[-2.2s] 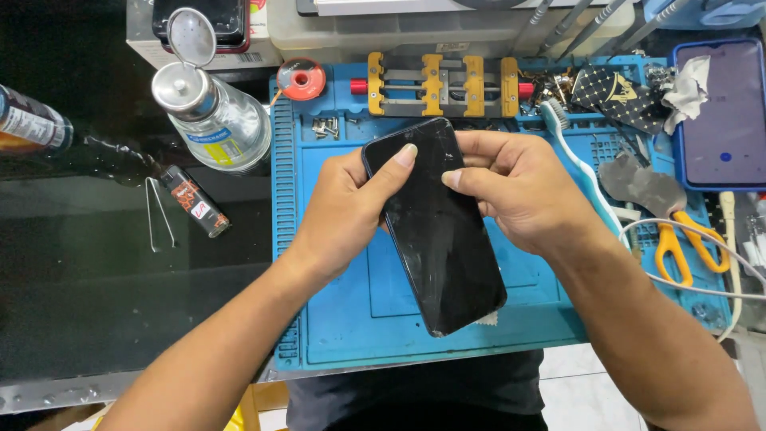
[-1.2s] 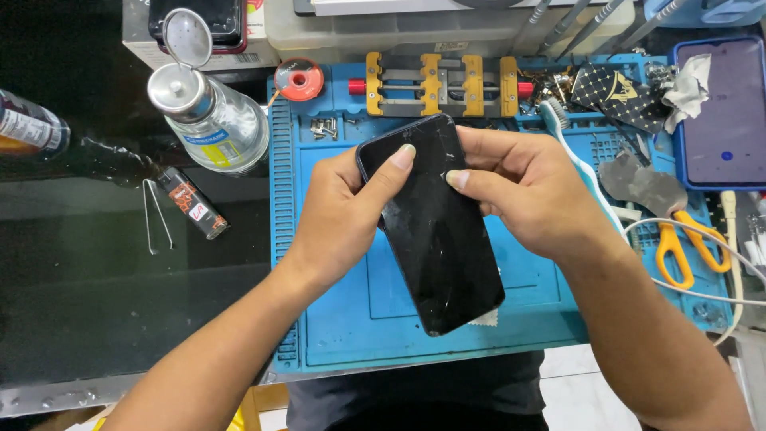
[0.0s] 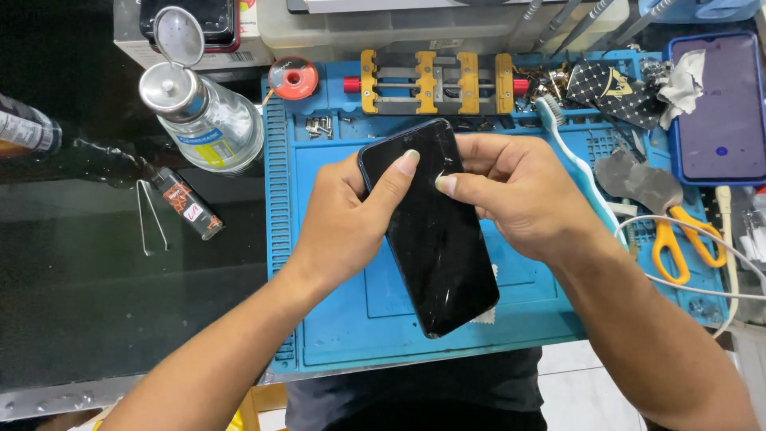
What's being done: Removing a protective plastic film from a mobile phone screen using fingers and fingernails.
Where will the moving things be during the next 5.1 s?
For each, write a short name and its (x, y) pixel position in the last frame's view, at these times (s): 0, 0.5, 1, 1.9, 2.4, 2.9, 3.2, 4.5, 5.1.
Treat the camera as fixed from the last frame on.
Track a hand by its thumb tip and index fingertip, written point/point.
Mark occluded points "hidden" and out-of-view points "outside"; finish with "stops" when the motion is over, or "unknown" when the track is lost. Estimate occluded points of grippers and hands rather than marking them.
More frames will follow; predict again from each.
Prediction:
black smartphone with cracked screen: (429, 227) (429, 229) (424, 238) (422, 237) (426, 243) (429, 266) (420, 250) (420, 240) (418, 229)
left hand: (413, 159)/(399, 200) (414, 161)/(394, 203) (410, 159)/(387, 200) (406, 156)/(404, 192) (421, 169)/(378, 205) (428, 184)/(399, 217) (416, 168)/(380, 204) (411, 155)/(420, 179) (401, 145)/(410, 165)
right hand: (440, 183)/(422, 147) (431, 182)/(416, 155) (436, 191)/(439, 171) (445, 189)/(450, 156) (454, 161)/(461, 163) (536, 98)/(538, 106) (563, 312)/(564, 318) (548, 221)/(551, 187) (459, 166)/(436, 111)

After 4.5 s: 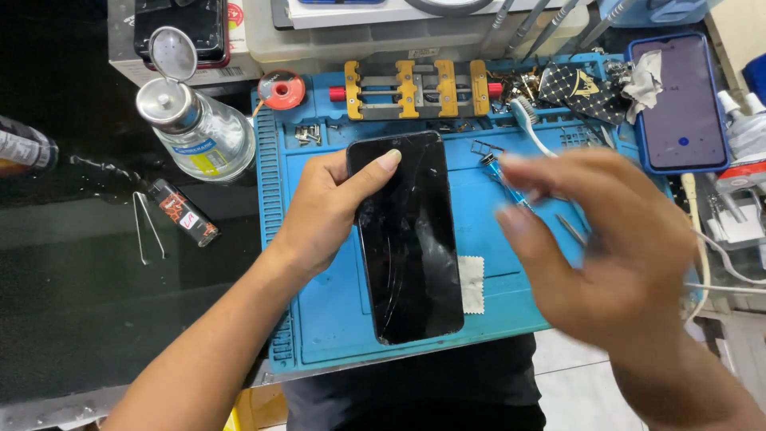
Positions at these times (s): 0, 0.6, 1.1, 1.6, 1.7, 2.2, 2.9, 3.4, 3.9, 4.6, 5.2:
black smartphone with cracked screen: (406, 238) (403, 229) (417, 223) (426, 218) (427, 219) (411, 224) (415, 261) (406, 230) (408, 260) (398, 265) (369, 308)
left hand: (393, 159)/(403, 182) (382, 151)/(393, 169) (392, 155)/(390, 192) (401, 162)/(389, 201) (404, 163)/(394, 199) (393, 157)/(384, 197) (413, 182)/(379, 212) (398, 163)/(357, 202) (410, 182)/(373, 215) (405, 181)/(412, 207) (412, 222)/(363, 233)
right hand: (523, 214)/(523, 183) (438, 168)/(415, 119) (441, 162)/(424, 118) (438, 157)/(429, 123) (436, 155)/(427, 124) (438, 166)/(443, 146) (463, 135)/(469, 144) (441, 166)/(451, 158) (456, 149)/(465, 151) (447, 180)/(445, 167) (432, 205)/(431, 204)

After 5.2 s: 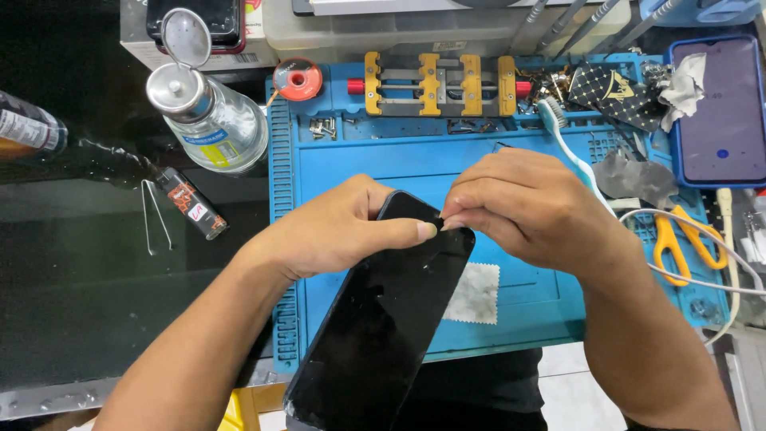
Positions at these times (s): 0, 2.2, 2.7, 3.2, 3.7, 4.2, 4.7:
black smartphone with cracked screen: (381, 317) (408, 182) (403, 166) (422, 143) (430, 99) (447, 187) (453, 185)
left hand: (431, 228)/(378, 237) (358, 115)/(372, 135) (343, 106)/(363, 125) (350, 118)/(360, 108) (372, 165)/(376, 109) (449, 208)/(448, 152) (457, 211)/(457, 156)

